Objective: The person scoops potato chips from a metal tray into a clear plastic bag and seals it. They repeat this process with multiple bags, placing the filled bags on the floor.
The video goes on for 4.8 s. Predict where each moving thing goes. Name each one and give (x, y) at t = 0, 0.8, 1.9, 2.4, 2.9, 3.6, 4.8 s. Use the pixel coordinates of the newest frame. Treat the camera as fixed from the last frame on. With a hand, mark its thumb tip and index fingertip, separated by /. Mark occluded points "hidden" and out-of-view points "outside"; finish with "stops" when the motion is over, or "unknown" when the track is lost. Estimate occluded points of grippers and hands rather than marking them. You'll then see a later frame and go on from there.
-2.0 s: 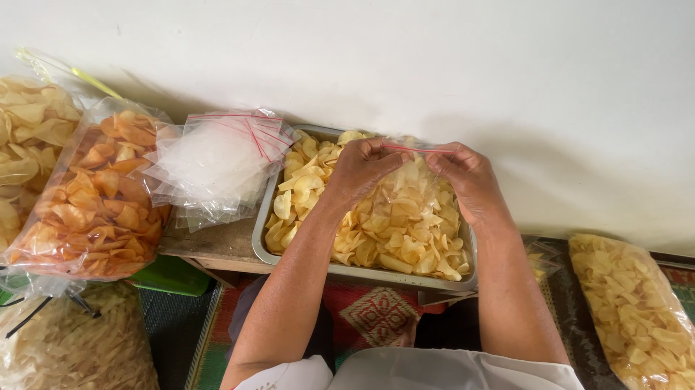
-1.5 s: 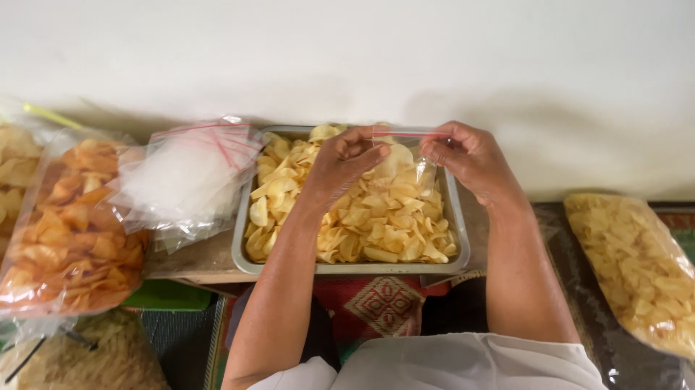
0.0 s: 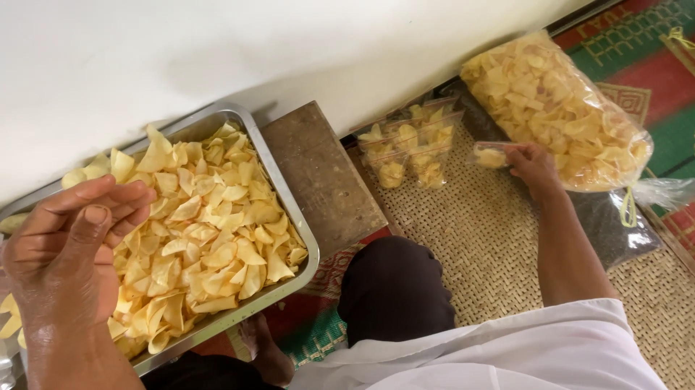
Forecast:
small zip bag filled with chips: (491, 155) (456, 168) (457, 148) hidden hidden hidden hidden
left hand: (99, 209)/(108, 184) (70, 238)/(79, 215) (81, 234)/(88, 212) (223, 192)/(229, 168) (135, 205)/(137, 185) (164, 221)/(157, 216) outside
right hand: (507, 149)/(507, 151) (473, 156)/(472, 164) (481, 146)/(486, 137) unknown

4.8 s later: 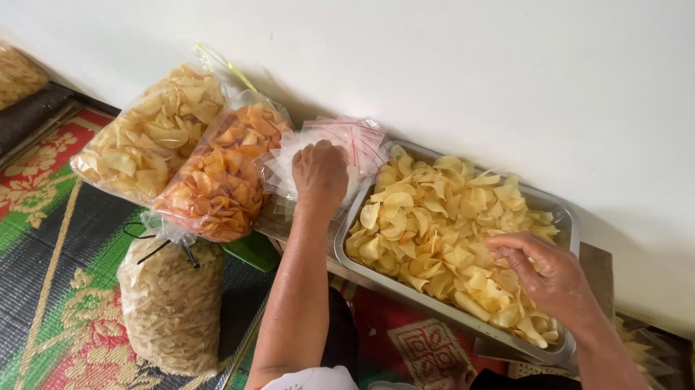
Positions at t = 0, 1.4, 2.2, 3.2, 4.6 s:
clear zip bag with red seal: hidden (475, 175) (521, 233) (493, 229) (494, 172)
clear zip bag with red seal: hidden (484, 184) (517, 247) (453, 247) (466, 187)
left hand: (332, 167)/(340, 157) (473, 173)/(432, 110) (504, 197)/(508, 185) (476, 182)/(485, 172) (438, 168)/(447, 156)
right hand: (507, 259)/(490, 246) (466, 229)/(510, 167) (545, 208)/(547, 189) (519, 203)/(511, 183) (505, 205)/(525, 155)

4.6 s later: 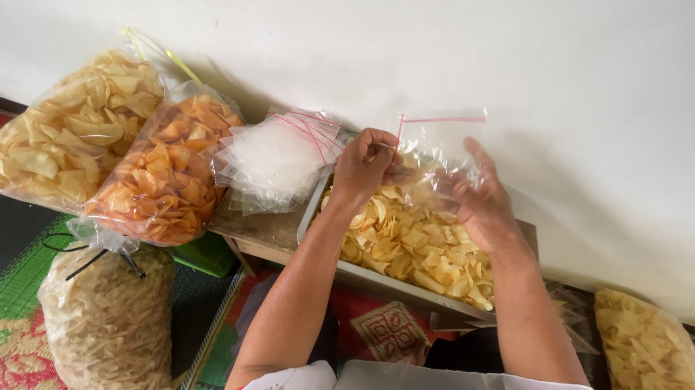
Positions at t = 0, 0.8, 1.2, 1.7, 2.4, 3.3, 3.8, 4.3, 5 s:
clear zip bag with red seal: (443, 154) (510, 149) (473, 167) (451, 176) (434, 169) (445, 201) (450, 209) (459, 210) (452, 214)
clear zip bag with red seal: (424, 165) (328, 122) (306, 143) stops
left hand: (394, 153)/(400, 141) (312, 104)/(320, 98) (299, 86)/(283, 56) (428, 164)/(424, 147) (407, 142)/(409, 126) (444, 178)/(452, 176) (462, 184)/(458, 187) (469, 179)/(466, 167) (462, 186)/(461, 183)
right hand: (455, 182)/(468, 138) (507, 178)/(513, 173) (485, 188)/(479, 184) (464, 201)/(457, 204) (467, 207)/(456, 177) (489, 180)/(476, 168) (484, 190)/(476, 178) (484, 192)/(480, 175) (475, 195)/(474, 187)

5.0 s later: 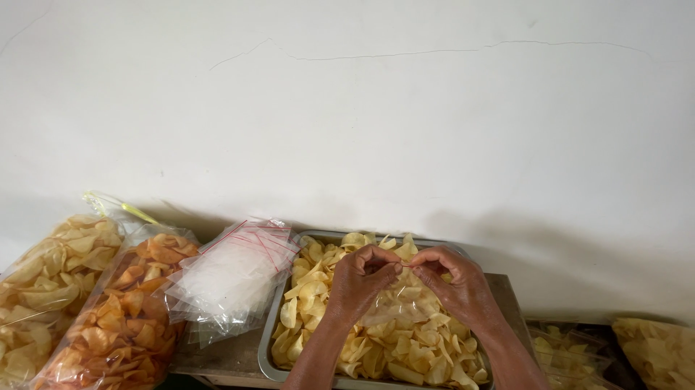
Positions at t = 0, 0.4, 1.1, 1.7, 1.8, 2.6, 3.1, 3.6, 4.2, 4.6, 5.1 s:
clear zip bag with red seal: (400, 296) (422, 263) (391, 261) (386, 255) (385, 253) (386, 258) (381, 226) (364, 248) (394, 231) (374, 251) (401, 252)
left hand: (400, 266)/(399, 264) (403, 263)/(406, 257) (399, 264)/(396, 268) (407, 279)/(399, 283) (406, 277)/(399, 283) (409, 283)/(396, 293) (384, 270)/(389, 293) (387, 262)/(392, 299) (397, 278)/(397, 310) (388, 272)/(404, 301) (375, 248)/(347, 224)
right hand: (416, 271)/(412, 264) (444, 249)/(443, 245) (399, 277)/(396, 258) (409, 276)/(402, 274) (409, 279)/(401, 272) (413, 275)/(408, 266) (404, 282)/(395, 267) (401, 286)/(398, 264) (427, 263)/(429, 261) (406, 278)/(399, 273) (435, 269)/(422, 265)

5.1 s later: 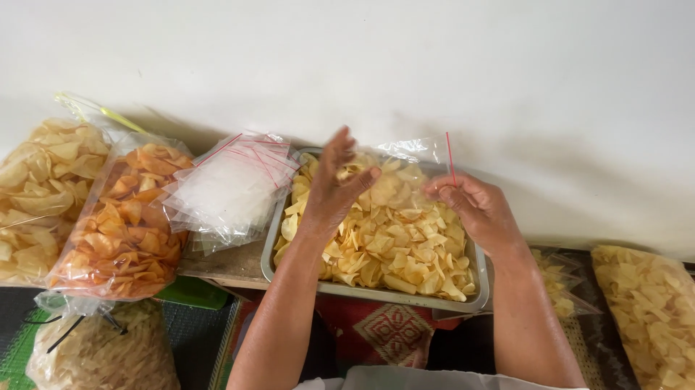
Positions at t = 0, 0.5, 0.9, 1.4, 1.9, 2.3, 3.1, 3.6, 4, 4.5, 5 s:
clear zip bag with red seal: (407, 171) (411, 222) (414, 282) (422, 269) (414, 253) (417, 247) (414, 237) (413, 218) (381, 175) (381, 184) (407, 202)
left hand: (381, 166)/(351, 139) (385, 189)/(385, 178) (404, 228)/(406, 216) (401, 215)/(402, 221) (406, 234)/(405, 229) (405, 231)/(404, 226) (417, 215)/(408, 219) (395, 200)/(399, 201) (359, 173)/(365, 172) (358, 178)/(366, 177) (389, 187)/(397, 187)
right hand: (442, 190)/(428, 186) (451, 200)/(443, 208) (423, 216)/(426, 231) (436, 223)/(430, 229) (434, 225)/(426, 227) (446, 238)/(420, 239) (442, 243)/(438, 249) (437, 206)/(430, 203) (424, 168)/(418, 149) (403, 176)/(395, 164) (453, 166)/(448, 162)

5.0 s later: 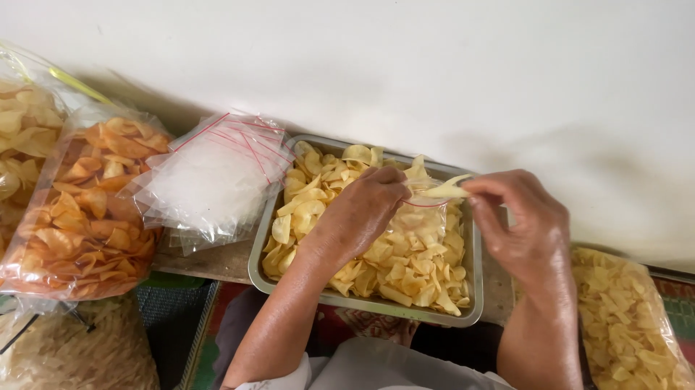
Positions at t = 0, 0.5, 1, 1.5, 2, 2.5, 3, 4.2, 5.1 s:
clear zip bag with red seal: (419, 220) (423, 219) (422, 221) (423, 227) (418, 225) (406, 202) (404, 194) (428, 226) (419, 212)
pinch of yellow potato chips: (446, 190) (428, 202) (426, 205) (426, 215) (421, 224) (405, 213) (401, 207) (424, 236) (413, 223)
pinch of yellow potato chips: hidden hidden hidden hidden hidden hidden (410, 263) (443, 198) (420, 215)
left hand: (401, 202)/(409, 201) (406, 210)/(411, 207) (417, 206)/(417, 209) (420, 213)/(422, 213) (413, 210)/(420, 208) (390, 192)/(399, 190) (381, 185)/(392, 180) (414, 212)/(427, 207) (409, 197)/(422, 186)
right hand: (478, 191)/(473, 186) (447, 202)/(433, 194) (442, 202)/(431, 194) (444, 210)/(430, 206) (447, 218)/(427, 216) (455, 226)/(438, 209) (409, 276)/(403, 250) (457, 201)/(457, 182) (470, 202)/(446, 179)

